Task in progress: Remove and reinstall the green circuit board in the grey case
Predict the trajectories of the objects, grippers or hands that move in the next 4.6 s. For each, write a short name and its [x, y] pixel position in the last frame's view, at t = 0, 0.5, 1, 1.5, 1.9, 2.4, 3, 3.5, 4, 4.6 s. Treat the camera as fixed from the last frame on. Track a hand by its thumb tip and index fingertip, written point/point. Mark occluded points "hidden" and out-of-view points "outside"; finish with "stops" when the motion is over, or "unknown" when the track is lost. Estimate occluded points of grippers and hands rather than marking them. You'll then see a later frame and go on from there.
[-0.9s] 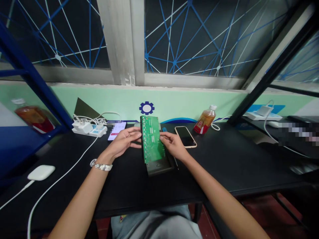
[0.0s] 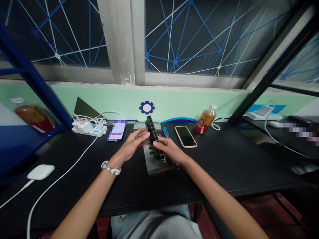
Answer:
green circuit board: [155, 139] [152, 142] [157, 144] [155, 139] [158, 145] [157, 143] [152, 135] [155, 139] [156, 140] [155, 142]
left hand: [150, 134]/[151, 129] [144, 136]/[145, 126] [154, 139]/[152, 131] [154, 153]/[158, 140] [154, 155]/[151, 127] [150, 146]/[144, 120] [146, 141]/[143, 142] [142, 140]/[144, 138] [145, 141]/[146, 140] [151, 140]/[151, 139]

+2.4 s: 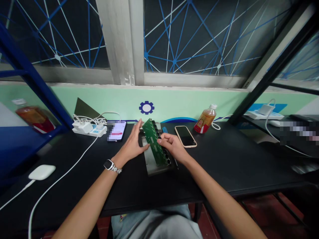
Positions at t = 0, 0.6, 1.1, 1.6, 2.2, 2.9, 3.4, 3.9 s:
green circuit board: [156, 143] [151, 135] [154, 139] [155, 140] [154, 142] [152, 141] [154, 139] [149, 136]
left hand: [150, 146]/[143, 121] [146, 141]/[142, 142] [142, 140]/[144, 138] [144, 141]/[146, 140] [150, 140]/[150, 139] [143, 140]/[143, 138] [151, 139]/[154, 133] [151, 138]/[148, 127]
right hand: [157, 139]/[162, 143] [162, 135]/[161, 139] [165, 137]/[160, 132] [165, 145]/[160, 127] [158, 149]/[156, 127] [161, 146]/[158, 125] [155, 151]/[156, 125] [156, 162]/[156, 155]

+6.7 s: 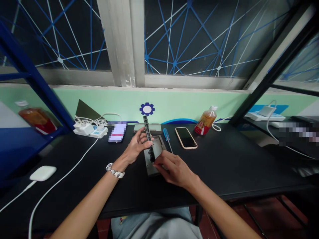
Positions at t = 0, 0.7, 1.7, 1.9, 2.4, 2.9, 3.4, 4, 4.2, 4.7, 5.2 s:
green circuit board: [149, 138] [147, 141] [153, 141] [155, 137] [154, 141] [159, 136] [159, 147] [156, 143] [153, 139] [155, 134] [155, 143]
left hand: [152, 142]/[149, 129] [149, 141]/[149, 129] [154, 141]/[153, 129] [143, 135]/[145, 125] [153, 141]/[151, 129] [156, 146]/[154, 136] [156, 157]/[151, 128] [147, 146]/[143, 122] [145, 140]/[140, 128] [142, 138]/[144, 139] [143, 140]/[144, 143]
right hand: [156, 167]/[155, 167] [153, 174]/[152, 172] [150, 153]/[159, 148] [157, 140]/[164, 140] [152, 144]/[152, 144] [158, 136]/[155, 131] [158, 141]/[152, 131] [158, 140]/[159, 139] [159, 139]/[161, 141] [161, 135]/[162, 137] [168, 141]/[159, 133]

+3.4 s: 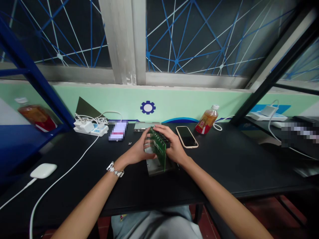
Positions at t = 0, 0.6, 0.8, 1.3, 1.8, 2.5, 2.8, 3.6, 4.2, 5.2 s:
green circuit board: [160, 146] [157, 142] [155, 137] [156, 133] [156, 141] [156, 143] [157, 143] [153, 137] [151, 138] [153, 134]
left hand: [157, 156]/[152, 127] [148, 145]/[144, 120] [145, 139]/[140, 127] [143, 136]/[145, 138] [144, 139]/[145, 141] [155, 138]/[153, 139] [158, 139]/[155, 141] [147, 136]/[146, 136] [154, 140]/[155, 142] [144, 133]/[148, 135]
right hand: [159, 140]/[154, 129] [159, 139]/[160, 138] [160, 138]/[162, 140] [163, 134]/[163, 135] [169, 140]/[160, 131] [157, 146]/[161, 142] [155, 147]/[159, 143] [160, 145]/[163, 135] [150, 165]/[148, 138] [163, 143]/[168, 120]

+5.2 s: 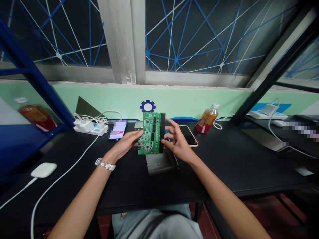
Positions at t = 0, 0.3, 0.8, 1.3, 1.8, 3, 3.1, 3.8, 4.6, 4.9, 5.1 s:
green circuit board: [152, 133] [153, 133] [155, 146] [157, 144] [152, 136] [152, 139] [152, 140] [155, 144] [152, 143] stops
left hand: [144, 132]/[148, 134] [143, 136]/[152, 142] [149, 158]/[153, 132] [149, 147]/[146, 120] [146, 140]/[140, 142] [147, 141]/[148, 140] [148, 141]/[149, 138] [152, 136]/[151, 132] [147, 135]/[147, 133] [147, 138]/[146, 136] [148, 140]/[147, 137]
right hand: [163, 142]/[167, 119] [163, 140]/[165, 122] [162, 140]/[156, 131] [160, 141]/[158, 131] [161, 139]/[162, 136] [159, 152]/[153, 132] [157, 156]/[152, 131] [156, 145]/[157, 127] [159, 142]/[161, 128] [158, 146]/[159, 127] [157, 151]/[157, 127]

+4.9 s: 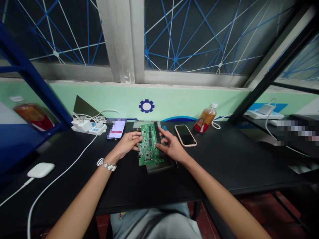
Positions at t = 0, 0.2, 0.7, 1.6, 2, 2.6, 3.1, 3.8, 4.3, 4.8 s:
green circuit board: [151, 143] [152, 144] [150, 144] [153, 134] [156, 146] [156, 144] [152, 132] [154, 137] [152, 136] [154, 149]
left hand: [146, 137]/[144, 135] [146, 139]/[145, 137] [152, 140]/[153, 137] [144, 139]/[152, 149] [150, 158]/[153, 135] [147, 147]/[146, 123] [144, 136]/[141, 133] [141, 137]/[143, 133] [148, 140]/[149, 137] [147, 140]/[145, 137]
right hand: [156, 145]/[158, 127] [156, 150]/[156, 126] [151, 158]/[152, 127] [163, 138]/[163, 123] [162, 139]/[156, 129] [163, 139]/[159, 127] [162, 137]/[162, 131] [168, 138]/[163, 130] [152, 157]/[149, 132] [159, 143]/[159, 127]

